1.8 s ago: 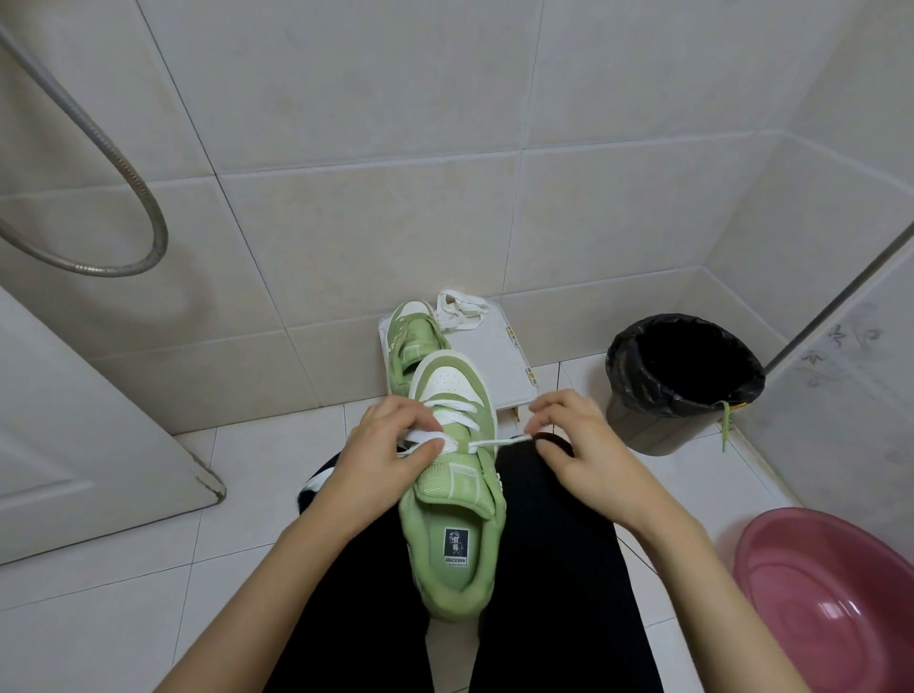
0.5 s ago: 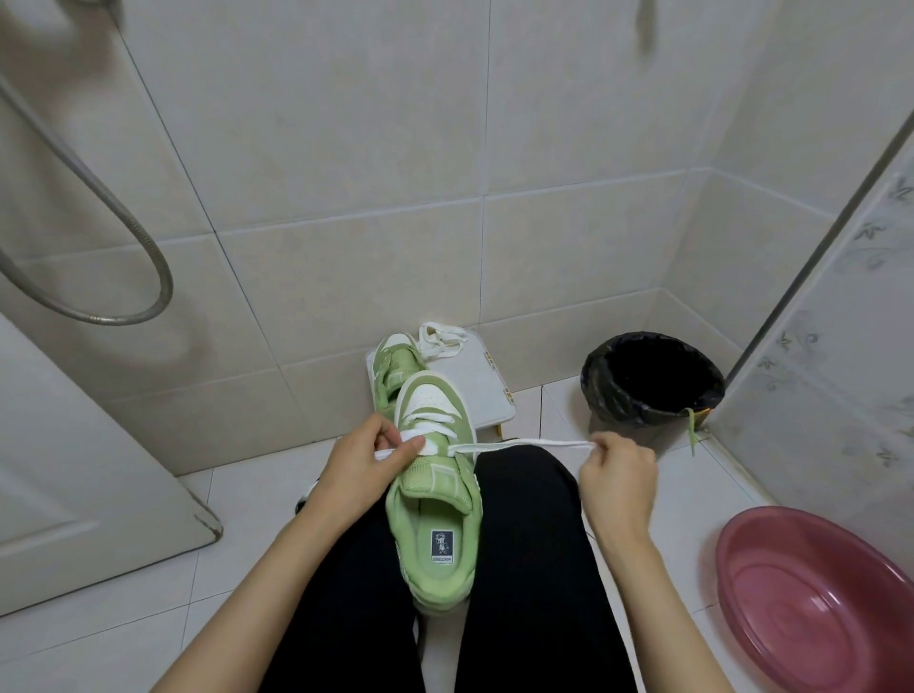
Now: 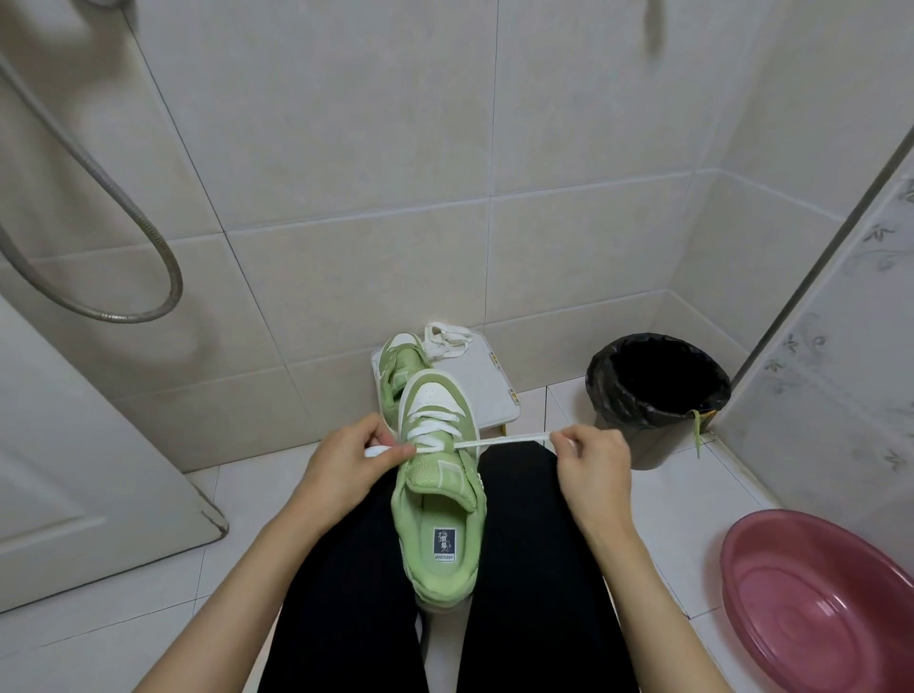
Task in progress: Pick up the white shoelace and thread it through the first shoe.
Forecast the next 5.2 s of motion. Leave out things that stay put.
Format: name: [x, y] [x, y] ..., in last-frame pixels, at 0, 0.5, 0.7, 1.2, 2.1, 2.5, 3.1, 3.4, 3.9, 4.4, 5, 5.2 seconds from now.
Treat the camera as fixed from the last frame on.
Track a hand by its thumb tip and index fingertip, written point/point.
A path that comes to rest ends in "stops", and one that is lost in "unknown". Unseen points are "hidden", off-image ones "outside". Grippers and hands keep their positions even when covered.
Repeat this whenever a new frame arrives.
green and white sneaker: [438, 487] [439, 490] [437, 486] [433, 475] [509, 386] [509, 386] [509, 386] [509, 386] [454, 407] [436, 400] [436, 406] [432, 410]
white shoelace: [436, 436] [438, 435] [436, 434] [435, 434] [531, 409] [620, 399] [578, 309] [465, 423] [459, 422] [446, 419] [440, 417] [440, 414]
left hand: [413, 445]/[388, 452] [436, 445]/[418, 449] [420, 441]/[404, 448] [422, 443]/[405, 451] [523, 402]/[517, 401] [618, 377]/[610, 413] [561, 283]/[566, 302] [474, 358]/[479, 362] [448, 432]/[458, 422] [433, 434]/[435, 438] [449, 433]/[449, 422] [450, 430]/[453, 427]
right hand: [562, 434]/[556, 442] [458, 439]/[457, 442] [460, 437]/[467, 448] [457, 425]/[467, 434] [646, 435]/[618, 433] [679, 418]/[650, 402] [650, 410]/[639, 442] [534, 422]/[530, 423] [489, 422]/[488, 417] [476, 422]/[468, 418] [469, 433]/[463, 422] [473, 434]/[464, 421]

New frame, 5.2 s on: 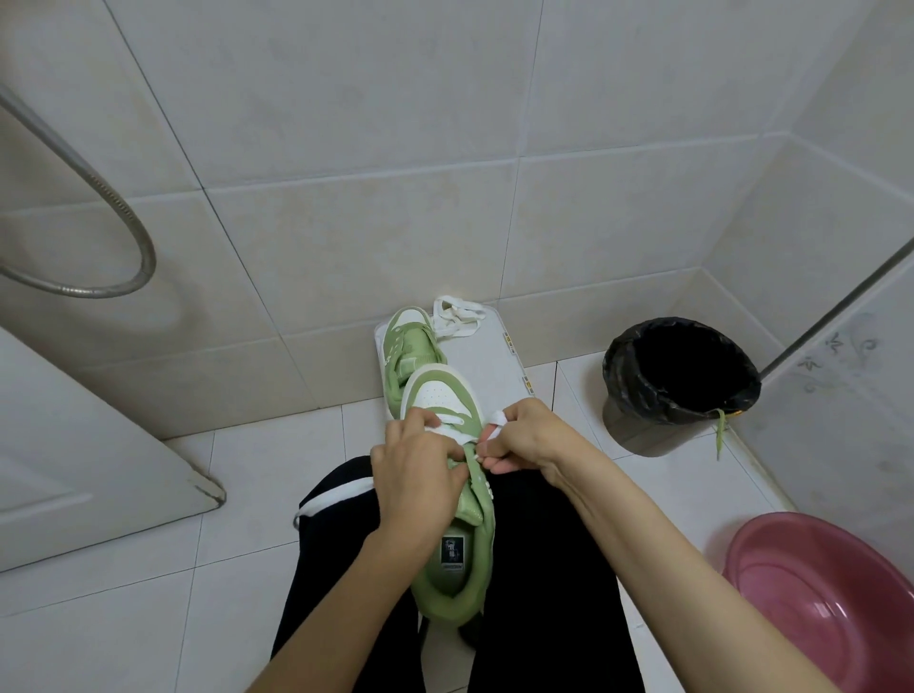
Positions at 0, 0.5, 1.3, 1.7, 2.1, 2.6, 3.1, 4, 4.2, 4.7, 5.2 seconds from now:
green and white sneaker: [463, 497] [463, 498] [447, 512] [440, 520] [451, 517] [451, 520] [455, 530] [463, 526] [459, 519] [443, 529] [426, 543]
white shoelace: [456, 433] [458, 440] [460, 451] [436, 470] [465, 454] [438, 474] [459, 465] [475, 452] [463, 458] [435, 479] [392, 493]
left hand: [466, 451]/[469, 446] [462, 464]/[464, 471] [443, 478]/[437, 496] [377, 501]/[372, 519] [469, 467]/[451, 457] [353, 490]/[343, 514] [468, 468]/[447, 461] [475, 463]/[456, 467] [431, 474]/[418, 496] [352, 492]/[339, 517] [296, 539]/[306, 507]
right hand: [491, 457]/[484, 446] [481, 452]/[484, 438] [453, 489]/[472, 441] [466, 479]/[474, 432] [471, 476]/[492, 461] [490, 473]/[504, 476] [483, 479]/[508, 493] [485, 479]/[511, 505] [495, 471]/[514, 495] [485, 470]/[491, 483] [445, 487]/[419, 471]

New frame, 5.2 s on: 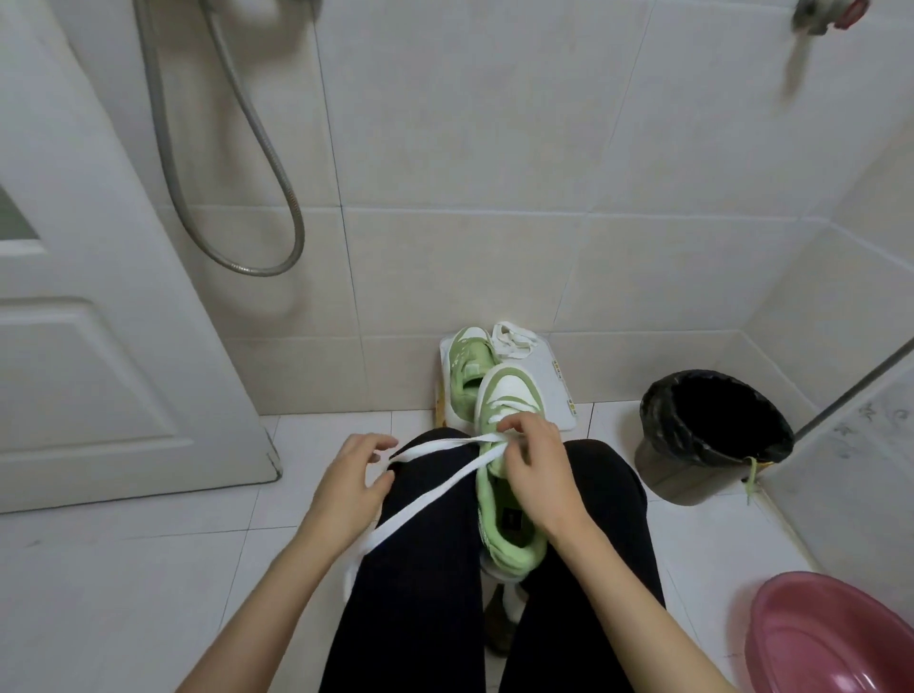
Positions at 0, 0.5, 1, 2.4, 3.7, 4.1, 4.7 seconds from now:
green and white sneaker: [501, 476] [512, 466] [516, 462] [521, 454] [523, 460] stops
white shoelace: [471, 443] [496, 430] [515, 410] [513, 419] [515, 423] stops
left hand: [392, 467]/[402, 443] [384, 395]/[395, 413] [447, 372]/[449, 387] [417, 388]/[424, 397] [521, 456]/[497, 459] [528, 443]/[508, 447] [519, 436]/[504, 450]
right hand: [514, 444]/[495, 428] [540, 428]/[526, 409] [532, 356]/[518, 364] [542, 432]/[546, 435] [544, 432]/[543, 432] [543, 441]/[549, 443] [563, 426]/[557, 429]

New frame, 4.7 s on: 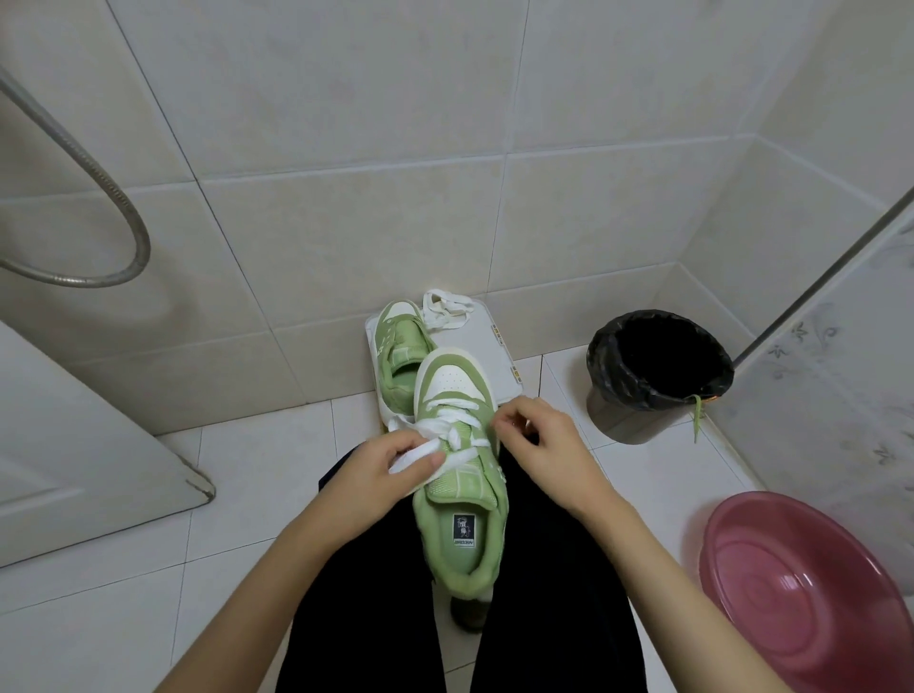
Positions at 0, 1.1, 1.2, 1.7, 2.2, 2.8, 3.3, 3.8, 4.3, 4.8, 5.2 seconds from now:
white shoelace: [448, 437] [377, 421] [378, 428] [416, 427] [424, 422] [424, 422] [431, 421] [432, 426] [448, 445] [447, 446] [452, 441]
left hand: [446, 454]/[431, 472] [285, 369]/[294, 371] [303, 388]/[290, 385] [407, 424]/[412, 417] [403, 431]/[405, 430] [405, 440]/[408, 442] [421, 440]/[409, 437] [435, 468]/[424, 433] [433, 468]/[431, 433] [432, 461]/[419, 461] [439, 458]/[425, 457]
right hand: [499, 425]/[492, 432] [401, 420]/[386, 417] [411, 421]/[404, 417] [424, 427]/[415, 423] [433, 437]/[429, 445] [436, 438]/[428, 448] [432, 443]/[429, 438] [444, 451]/[435, 455] [584, 485]/[575, 494] [515, 444]/[514, 454] [456, 445]/[476, 437]

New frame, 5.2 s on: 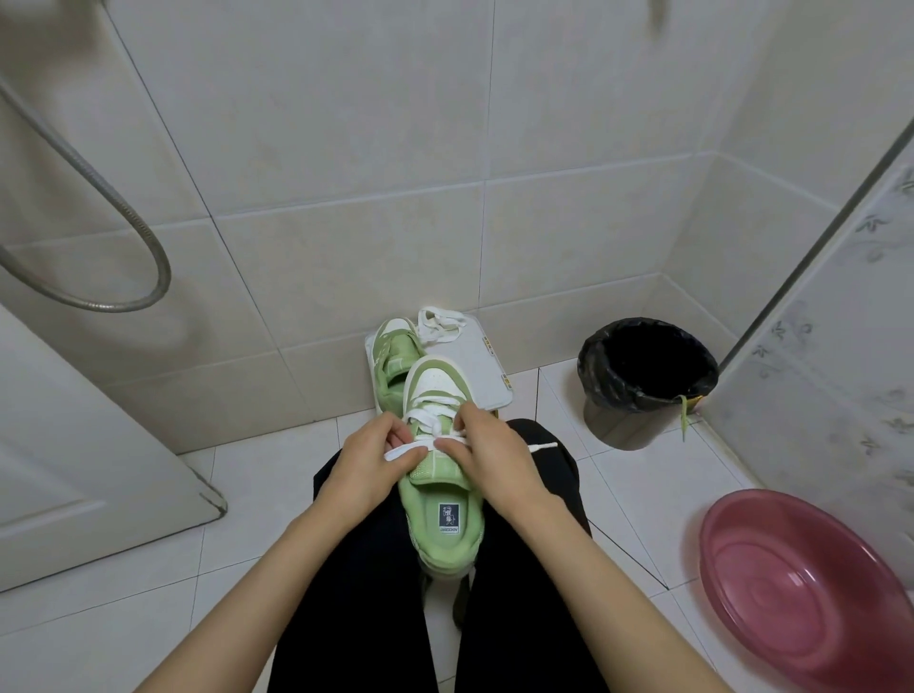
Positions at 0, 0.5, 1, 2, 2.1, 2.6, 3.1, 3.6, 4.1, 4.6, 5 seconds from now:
left hand: [423, 446]/[410, 445] [417, 446]/[400, 449] [418, 445]/[402, 450] [413, 437]/[417, 434] [411, 435]/[416, 435] [400, 439]/[410, 430] [408, 435]/[403, 442] [423, 444]/[402, 450] [418, 466]/[405, 463] [386, 464]/[377, 475] [444, 449]/[450, 427]
right hand: [437, 433]/[457, 427] [618, 454]/[621, 470] [478, 437]/[482, 446] [446, 449]/[439, 438] [443, 447]/[442, 442] [446, 448]/[457, 458] [447, 444]/[459, 450] [455, 442]/[469, 455] [487, 461]/[489, 463] [547, 480]/[539, 471] [468, 449]/[475, 458]

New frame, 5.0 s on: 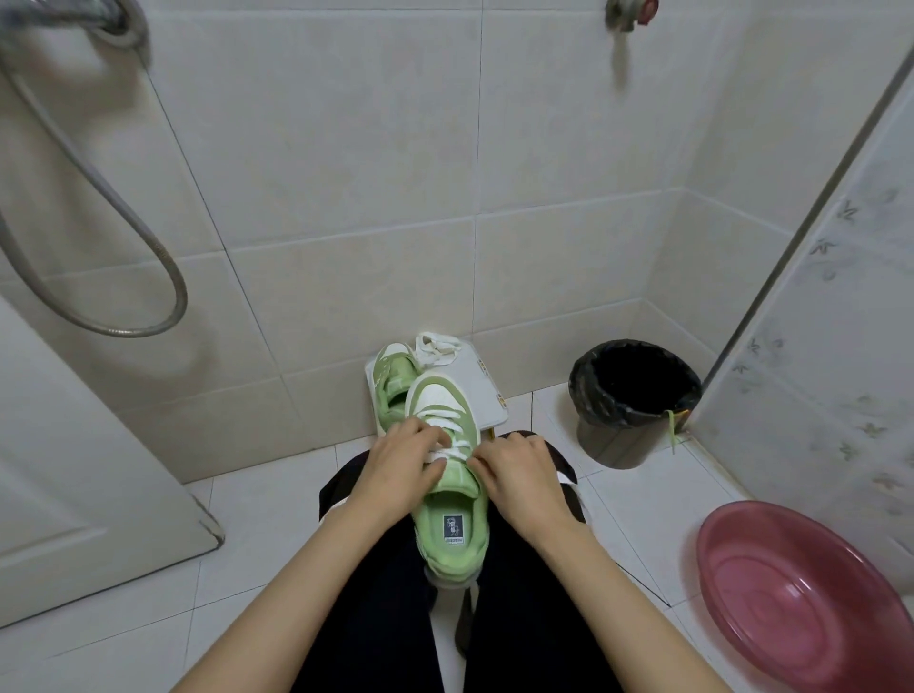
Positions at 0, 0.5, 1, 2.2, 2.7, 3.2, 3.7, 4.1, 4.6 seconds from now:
green and white sneaker: [451, 479] [431, 477] [431, 477] [444, 481] stops
white shoelace: [451, 442] [433, 441] [445, 447] [441, 415] [432, 417] stops
left hand: [445, 451]/[450, 432] [519, 433]/[513, 424] [597, 462]/[584, 451] [472, 471]/[461, 454] [467, 463]/[447, 444] [453, 469]/[453, 444] [447, 477]/[454, 446] [448, 469]/[453, 439] [462, 457]/[461, 444]
right hand: [468, 451]/[474, 460] [563, 451]/[561, 462] [629, 454]/[620, 455] [497, 422]/[498, 419] [486, 425]/[489, 432] [480, 442]/[493, 437] [478, 444]/[495, 449] [483, 450]/[495, 455] [476, 452]/[488, 449]

